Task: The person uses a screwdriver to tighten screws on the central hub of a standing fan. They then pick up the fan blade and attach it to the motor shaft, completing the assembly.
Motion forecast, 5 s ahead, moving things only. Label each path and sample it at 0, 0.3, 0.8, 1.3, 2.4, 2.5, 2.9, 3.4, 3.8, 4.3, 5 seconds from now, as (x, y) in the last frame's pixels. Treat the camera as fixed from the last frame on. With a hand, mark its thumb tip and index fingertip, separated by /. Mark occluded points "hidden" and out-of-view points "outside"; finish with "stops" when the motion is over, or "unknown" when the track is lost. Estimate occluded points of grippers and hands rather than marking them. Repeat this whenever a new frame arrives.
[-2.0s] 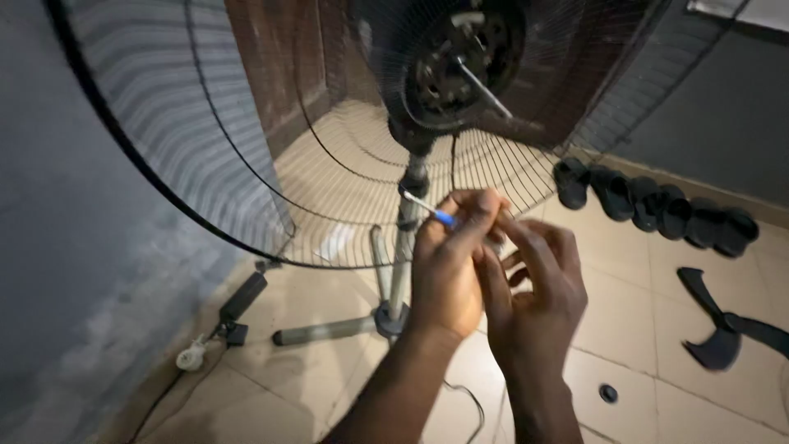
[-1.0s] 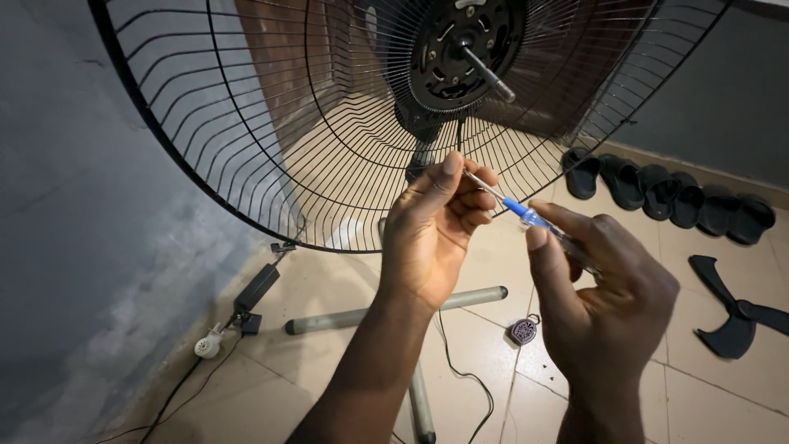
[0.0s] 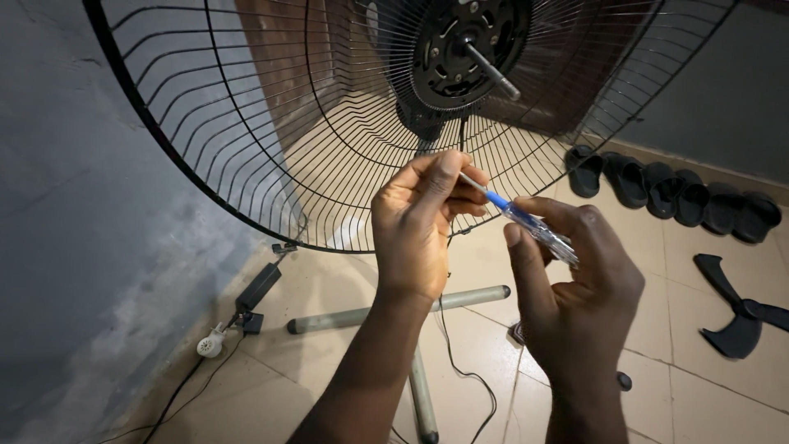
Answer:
blue and clear screwdriver: (515, 213) (500, 206) (496, 208) (497, 207) (506, 196) (512, 194) (534, 183) (543, 187) (542, 189) stops
black wire rear fan grille: (466, 43) (466, 43) (466, 43) (466, 43) (466, 43) (466, 43) (466, 43) (491, 49) (487, 51) (479, 49) (474, 52)
small metal screw: (453, 161) (447, 157) (449, 161) (453, 162) (467, 136) (477, 134) (503, 120) (516, 125) (515, 129) (513, 132) (511, 134)
left hand: (447, 160)/(466, 164) (425, 155)/(453, 151) (427, 152)/(456, 155) (434, 154)/(460, 153) (418, 152)/(457, 135) (412, 165)/(463, 168) (457, 222)/(486, 246) (416, 226)/(433, 217) (397, 217)/(412, 219) (401, 212)/(405, 196) (414, 207)/(411, 186)
right hand: (510, 224)/(524, 207) (494, 223)/(506, 191) (510, 221)/(504, 217) (506, 221)/(508, 210) (507, 214)/(506, 199) (513, 213)/(514, 197) (534, 201)/(532, 189) (542, 204)/(541, 193) (541, 206)/(538, 194) (538, 207)/(537, 194) (535, 209)/(533, 200)

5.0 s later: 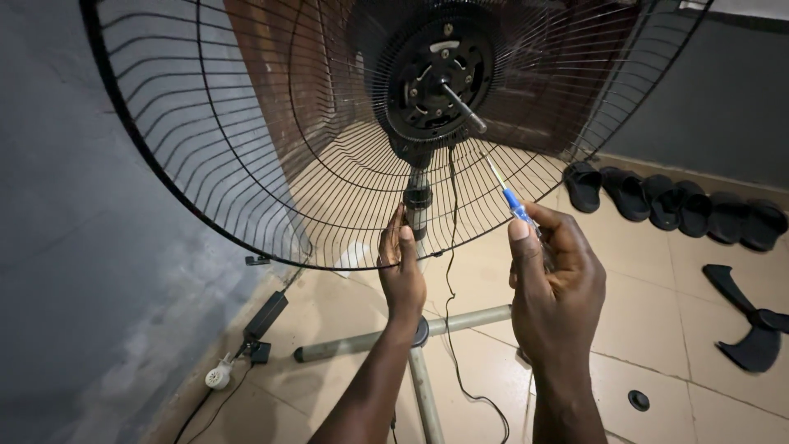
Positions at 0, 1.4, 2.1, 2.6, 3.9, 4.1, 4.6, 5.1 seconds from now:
blue and clear screwdriver: (515, 206) (503, 209) (508, 209) (512, 209) (482, 236) (481, 236) (535, 247) outside
black wire rear fan grille: (441, 84) (428, 77) (436, 85) (429, 88) (414, 80) stops
small metal screw: (486, 154) (469, 162) (477, 158) (482, 160) (431, 187) (423, 191) hidden hidden
left hand: (406, 229)/(403, 208) (402, 225)/(403, 210) (399, 232)/(398, 210) (424, 232)/(388, 203) (425, 199)/(457, 195) (407, 195)/(447, 199) (444, 229)/(478, 251) (535, 390)/(542, 412)
right hand: (514, 224)/(514, 215) (505, 228)/(503, 218) (506, 226)/(508, 219) (512, 227)/(512, 219) (483, 251)/(487, 229) (486, 249)/(487, 231) (544, 261)/(544, 249) outside

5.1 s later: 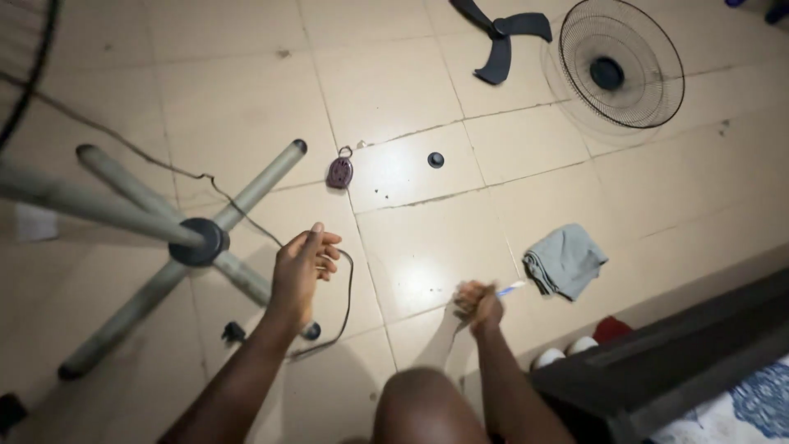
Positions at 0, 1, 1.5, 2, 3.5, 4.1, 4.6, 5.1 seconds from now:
blue and clear screwdriver: (503, 291) (197, 118) hidden hidden hidden hidden hidden hidden
left hand: (316, 225)/(334, 241) (79, 146)/(139, 161) unknown
right hand: (481, 269)/(473, 272) (76, 87)/(148, 112) unknown

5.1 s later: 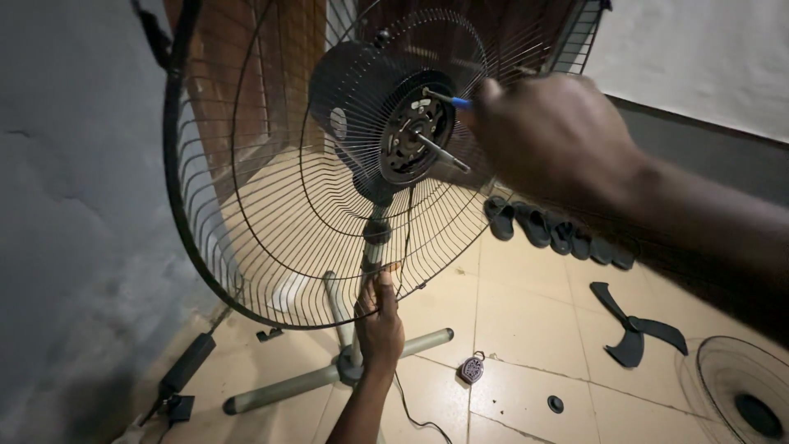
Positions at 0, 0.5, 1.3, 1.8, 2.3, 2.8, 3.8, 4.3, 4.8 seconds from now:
blue and clear screwdriver: (462, 104) (464, 115) (449, 130) (485, 140) (557, 273) (446, 316) (489, 210) (468, 192) (472, 193)
black wire rear fan grille: (415, 132) (422, 137) (412, 141) (407, 141) (394, 138) (394, 138) (417, 128) (412, 130) (420, 126)
small metal screw: (425, 91) (431, 100) (417, 107) (416, 108) hidden hidden hidden hidden hidden
small metal screw: hidden hidden hidden hidden (444, 325) (437, 286) (422, 197) (414, 180) (420, 175)
left hand: (386, 276)/(391, 275) (381, 275)/(389, 292) (378, 274)/(394, 270) (383, 273)/(388, 276) (394, 286)/(430, 298) (353, 280)/(421, 264) (377, 278)/(383, 265) stops
right hand: (484, 121)/(513, 140) (477, 121)/(486, 109) (465, 153)/(460, 128) (520, 152)/(522, 139) (524, 271)/(508, 273) (411, 326)/(411, 307) (442, 201)/(444, 191) (420, 187)/(422, 180) (424, 184)/(427, 177)

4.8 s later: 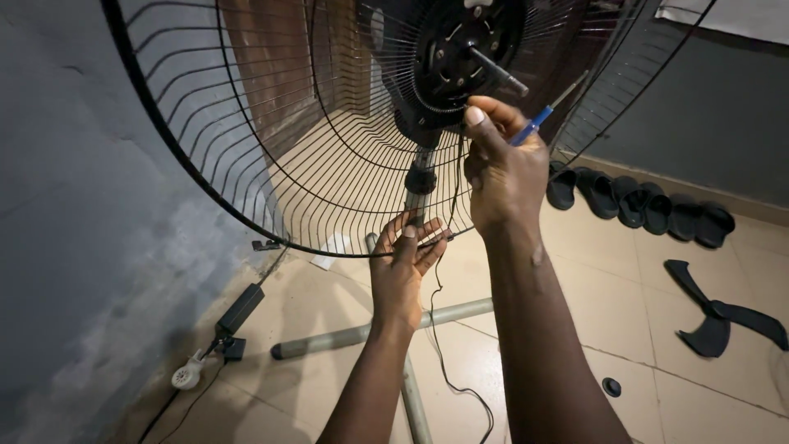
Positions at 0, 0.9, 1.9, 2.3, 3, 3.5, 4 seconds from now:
blue and clear screwdriver: (533, 126) (521, 125) (480, 140) (493, 138) (500, 132) stops
right hand: (472, 114)/(476, 106) (463, 107)/(473, 101) (456, 103)/(462, 102) (457, 101)/(464, 104) (458, 105)/(466, 107) (455, 102)/(462, 106) (460, 107)/(462, 105)

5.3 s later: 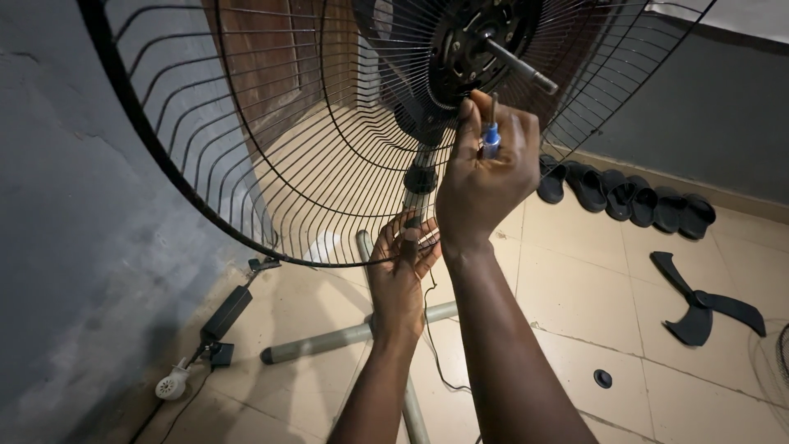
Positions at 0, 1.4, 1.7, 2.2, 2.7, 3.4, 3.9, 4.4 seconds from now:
blue and clear screwdriver: (492, 136) (509, 140) (502, 142) (512, 159) (503, 157) (502, 150) stops
black wire rear fan grille: (485, 38) (475, 52) (468, 60) (462, 51) (477, 43) stops
small metal screw: (469, 96) (459, 109) (458, 113) (458, 104) (458, 104) (470, 101) stops
left hand: (413, 229)/(415, 216) (429, 255)/(423, 267) (453, 257)/(454, 283) (432, 246)/(438, 260) (404, 222)/(407, 207) (405, 223)/(415, 210) stops
right hand: (467, 103)/(472, 101) (464, 115)/(469, 120) (459, 120)/(463, 125) (470, 149)/(481, 142) (499, 156)/(511, 154) (499, 155)/(501, 141) (495, 154)/(498, 141) (493, 158)/(496, 142)

